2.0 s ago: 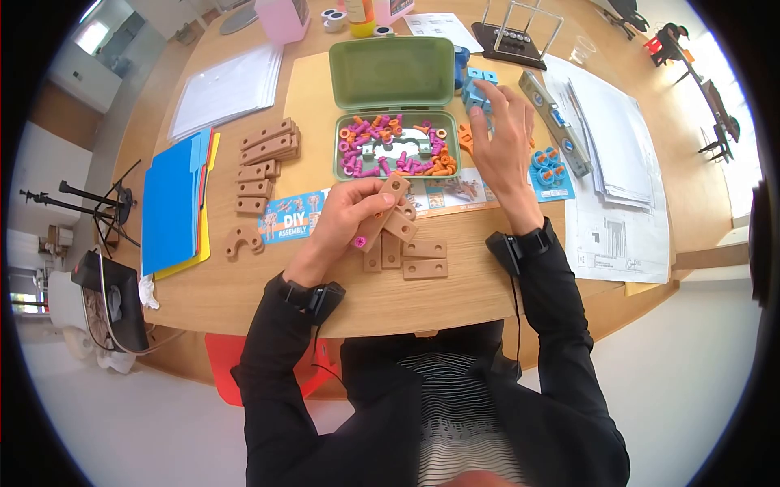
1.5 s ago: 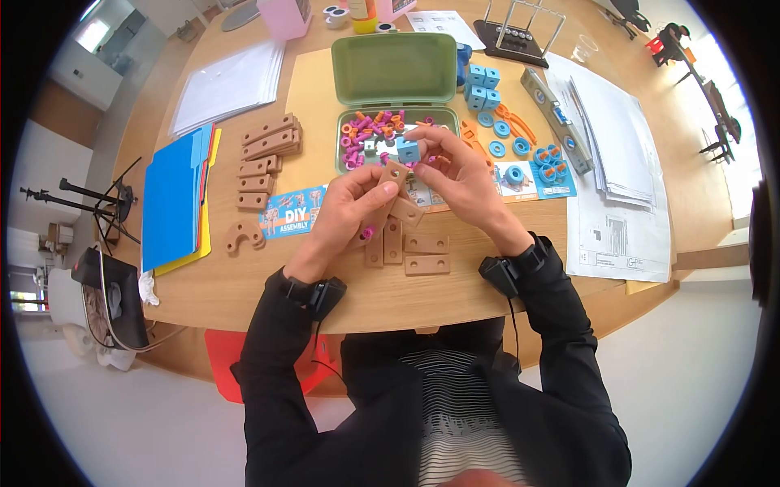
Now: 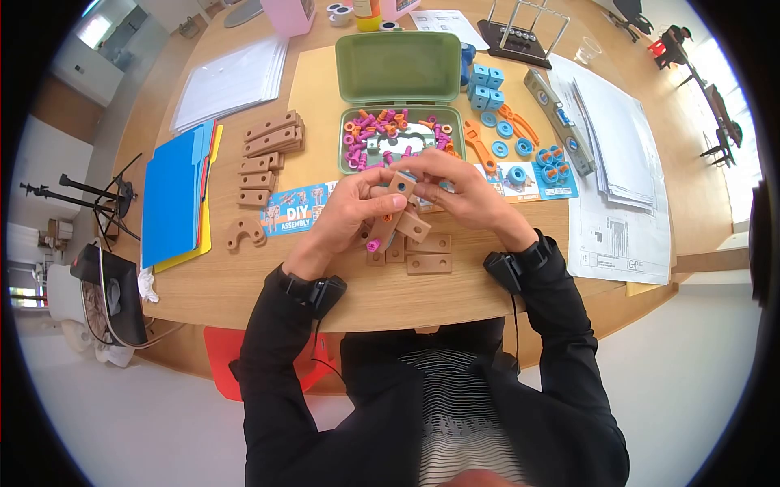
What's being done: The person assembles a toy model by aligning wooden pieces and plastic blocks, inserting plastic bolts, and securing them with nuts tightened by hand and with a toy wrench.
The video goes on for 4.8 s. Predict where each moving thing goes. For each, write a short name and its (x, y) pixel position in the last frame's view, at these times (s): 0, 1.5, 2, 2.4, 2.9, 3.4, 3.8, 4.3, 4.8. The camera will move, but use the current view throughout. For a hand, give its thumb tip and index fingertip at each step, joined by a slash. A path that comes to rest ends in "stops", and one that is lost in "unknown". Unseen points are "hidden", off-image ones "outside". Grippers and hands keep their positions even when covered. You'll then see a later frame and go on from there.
blue plastic cube block: (408, 180) hidden hidden (391, 174) stops
left hand: (402, 198)/(411, 182) (396, 186)/(399, 173) (399, 187)/(401, 174) (400, 188)/(401, 175) (403, 191)/(402, 176) (401, 188)/(402, 173) stops
right hand: (420, 186)/(401, 165) (423, 187)/(408, 173) (413, 198)/(408, 179) (418, 203)/(407, 183) (415, 201)/(409, 181) (417, 198)/(409, 177) (411, 196)/(407, 178) stops

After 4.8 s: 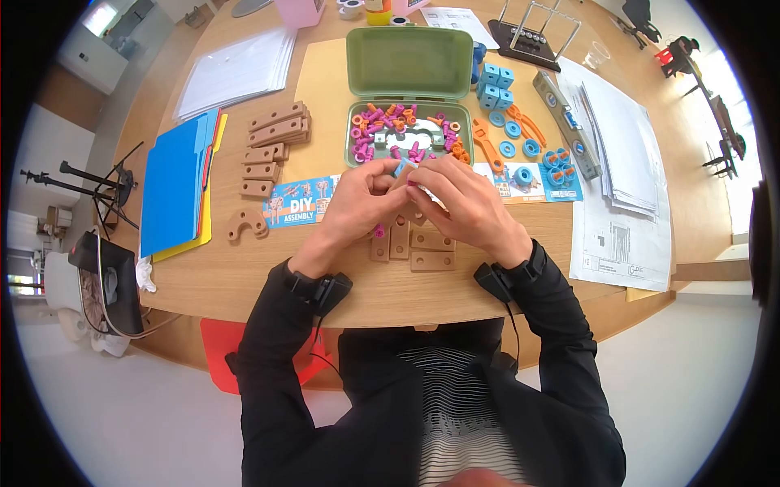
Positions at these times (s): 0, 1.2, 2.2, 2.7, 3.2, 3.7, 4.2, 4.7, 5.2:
left hand: (408, 187)/(404, 167) (409, 186)/(408, 166) (411, 184)/(411, 168) (410, 185)/(410, 167) (409, 186)/(407, 167) (409, 185)/(408, 167) (408, 184)/(408, 167) (413, 193)/(416, 177) (416, 196)/(419, 179)

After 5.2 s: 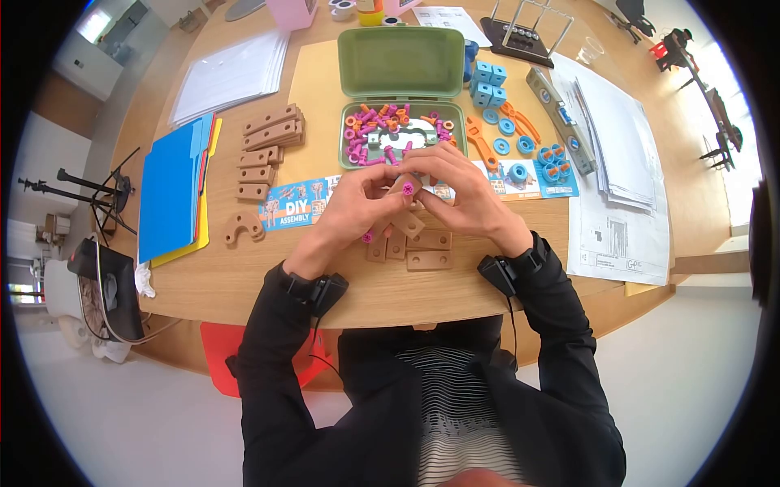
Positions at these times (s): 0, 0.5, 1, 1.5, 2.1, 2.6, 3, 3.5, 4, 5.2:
bolted wooden plank assembly: (390, 214) (389, 214) (387, 207) (386, 207) (378, 201) (376, 198) (376, 198) (384, 211) (391, 244) (394, 264)
pink plastic bolt: (408, 189) (406, 187) (403, 179) (403, 178) (392, 169) (389, 166) (390, 168) (403, 182) (422, 225) (424, 252)
orange toy wrench: (480, 142) (480, 142) (480, 142) (474, 144) (475, 150) (476, 151) (486, 133) (442, 148) (440, 194) (432, 209)
left hand: (409, 195)/(413, 178) (409, 193)/(413, 181) (404, 187)/(409, 177) (404, 187)/(410, 174) (393, 179)/(406, 174) (392, 176)/(404, 175) (393, 178)/(405, 173) (405, 190)/(414, 188) (416, 235)/(421, 232) (419, 262)/(419, 257)
right hand: (415, 194)/(403, 169) (423, 187)/(411, 165) (480, 147)/(484, 136) (492, 139)/(492, 128) (486, 155)/(491, 147) (489, 165)/(491, 153) (494, 151)/(499, 133) (461, 139)/(457, 125) (439, 180)/(432, 162) (424, 189)/(413, 187)

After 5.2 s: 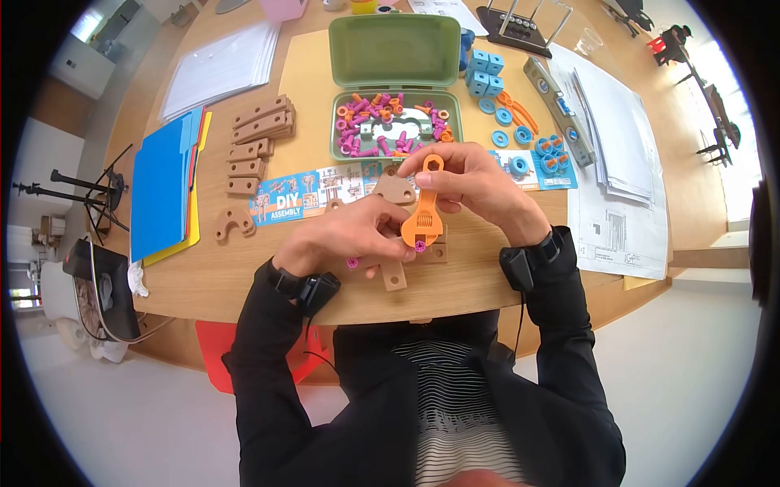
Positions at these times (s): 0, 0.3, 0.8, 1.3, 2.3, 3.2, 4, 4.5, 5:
bolted wooden plank assembly: (388, 259) (388, 263) (388, 265) (385, 246) (377, 207) (373, 194) stops
pink plastic bolt: (419, 246) (421, 252) (421, 258) (417, 226) (399, 175) (387, 158) stops
orange toy wrench: (427, 205) (423, 210) (423, 216) (434, 188) (433, 159) (423, 154) stops
left hand: (414, 257)/(413, 251) (415, 261)/(414, 256) (412, 264)/(416, 257) (415, 236)/(419, 231) (400, 183)/(407, 181) (388, 169)/(396, 163) stops
right hand: (418, 181)/(407, 179) (413, 195)/(400, 180) (410, 201)/(396, 189) (426, 169)/(429, 166) (436, 148)/(435, 150) (432, 147)/(421, 147) (428, 150)/(417, 148) (426, 149)/(412, 147) (435, 146)/(417, 144)

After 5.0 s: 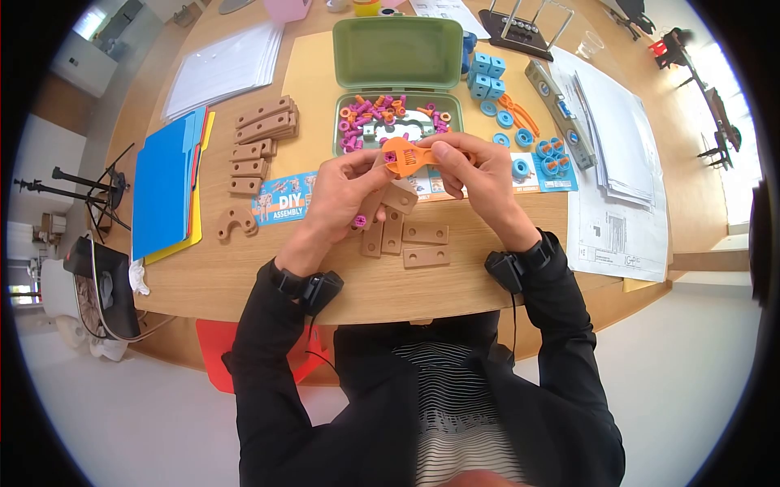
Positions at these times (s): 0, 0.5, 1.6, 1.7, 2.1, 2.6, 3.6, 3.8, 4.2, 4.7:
bolted wooden plank assembly: (377, 192) (373, 190) (380, 199) (379, 201) (380, 205) (380, 205) (379, 200) (379, 200) (377, 190) (373, 167)
pink plastic bolt: (390, 157) (385, 157) (389, 165) (390, 167) (391, 172) (392, 172) (391, 166) (391, 167) (384, 155) (379, 131)
orange toy wrench: (424, 157) (484, 103) (483, 140) stops
left hand: (390, 168)/(398, 161) (388, 168)/(400, 164) (386, 171)/(403, 149) (388, 175)/(404, 150) (391, 180)/(403, 152) (394, 178)/(402, 152) (390, 176)/(403, 152) (390, 175)/(401, 152) (383, 161)/(394, 146) (368, 150)/(373, 130)
right hand: (437, 147)/(420, 146) (491, 110)/(482, 104) (411, 181)/(407, 157) (411, 183)/(407, 160) (412, 190)/(409, 168) (412, 188)/(408, 169) (412, 183)/(409, 161) (414, 181)/(408, 163) (410, 171)/(407, 155) (408, 174)/(411, 184)

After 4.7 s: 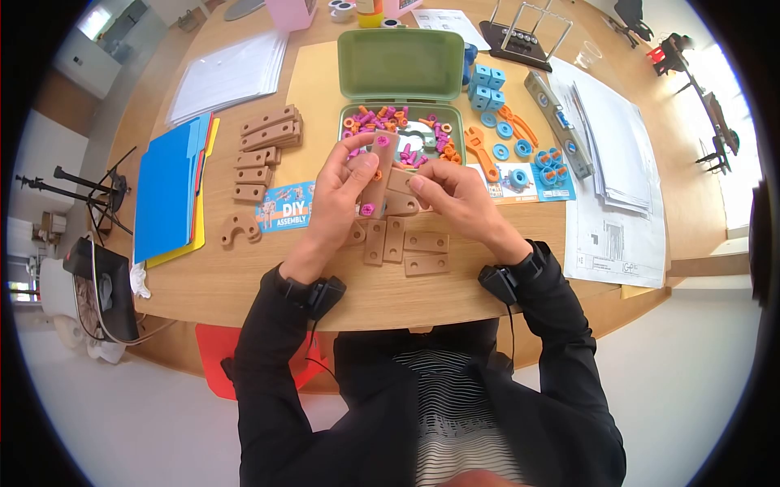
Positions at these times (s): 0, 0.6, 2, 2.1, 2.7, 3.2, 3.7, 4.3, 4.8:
bolted wooden plank assembly: (377, 177) (390, 164) (396, 171) (396, 171) (393, 161) (389, 164) (394, 168) (379, 156) (382, 159)
blue plastic cube block: hidden hidden hidden hidden (408, 136) (393, 130) (399, 132) (378, 124) (385, 127)
pink plastic bolt: (383, 141) (402, 133) (400, 137) (398, 140) hidden hidden hidden hidden hidden
orange toy wrench: (481, 153) (481, 153) (481, 153) (481, 153) (481, 153) (481, 153) (481, 153) (476, 144) (450, 140)
left hand: (372, 159)/(376, 140) (386, 169)/(389, 133) (394, 181)/(406, 168) (394, 181)/(404, 165) (356, 157)/(386, 156) (377, 167)/(404, 163) (384, 170)/(406, 164) (370, 164)/(389, 153) (376, 168)/(392, 152)
right hand: (411, 184)/(413, 194) (418, 171)/(412, 179) (427, 160)/(420, 171) (426, 162)/(419, 171) (437, 180)/(428, 158) (441, 182)/(424, 157) (425, 188)/(419, 158) (481, 154)/(495, 156) (458, 154)/(466, 142)

